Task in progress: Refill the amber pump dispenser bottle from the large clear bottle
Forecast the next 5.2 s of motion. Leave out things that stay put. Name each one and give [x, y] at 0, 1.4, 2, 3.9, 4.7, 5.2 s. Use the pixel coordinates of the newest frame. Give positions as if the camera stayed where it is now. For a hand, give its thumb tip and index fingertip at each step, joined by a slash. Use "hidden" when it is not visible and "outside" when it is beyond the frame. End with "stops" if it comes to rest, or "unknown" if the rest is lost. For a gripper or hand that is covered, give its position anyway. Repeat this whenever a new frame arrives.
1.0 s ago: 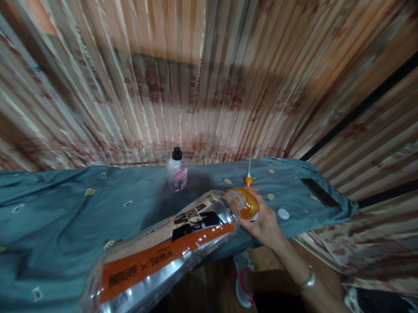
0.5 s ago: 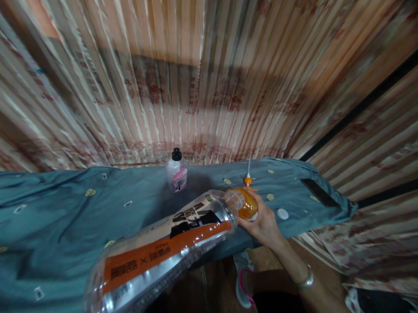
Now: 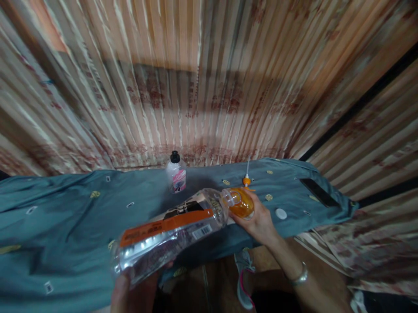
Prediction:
large clear bottle with orange and silver label: [175, 233] [191, 215] [191, 214] [215, 213] [190, 204] [185, 210]
amber dispenser bottle: [241, 204] [247, 197] [250, 195] [253, 198] stops
left hand: [130, 268]/[134, 238] [157, 236]/[169, 227] [158, 239]/[176, 231] [183, 231]/[206, 235] unknown
right hand: [231, 212]/[240, 189] [240, 199]/[252, 184] [247, 193]/[255, 184] [202, 240]/[209, 221] [179, 226]/[189, 205] [180, 235]/[191, 197]

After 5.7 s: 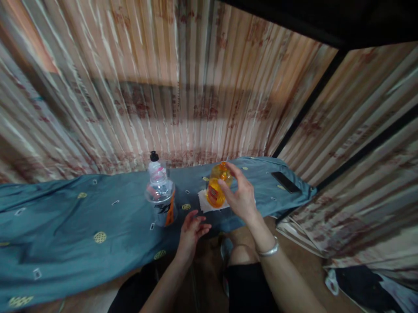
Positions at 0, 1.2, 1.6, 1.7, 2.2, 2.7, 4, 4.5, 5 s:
amber dispenser bottle: [219, 184] hidden [213, 187] [211, 187] [212, 185] stops
orange pump head with dip tube: hidden [226, 169] [226, 175] [226, 175] [296, 135] [291, 137] [220, 167] stops
right hand: [220, 181]/[224, 164] [225, 183]/[220, 182] [219, 187]/[217, 181] [219, 185]/[218, 180] [295, 137]/[295, 131] [298, 132]/[294, 132] [214, 175]/[213, 170] stops

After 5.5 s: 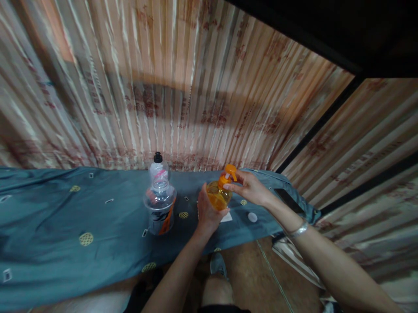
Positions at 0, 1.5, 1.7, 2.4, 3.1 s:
left hand: [225, 209]/[205, 183] [225, 194]/[219, 178] [225, 190]/[221, 177] stops

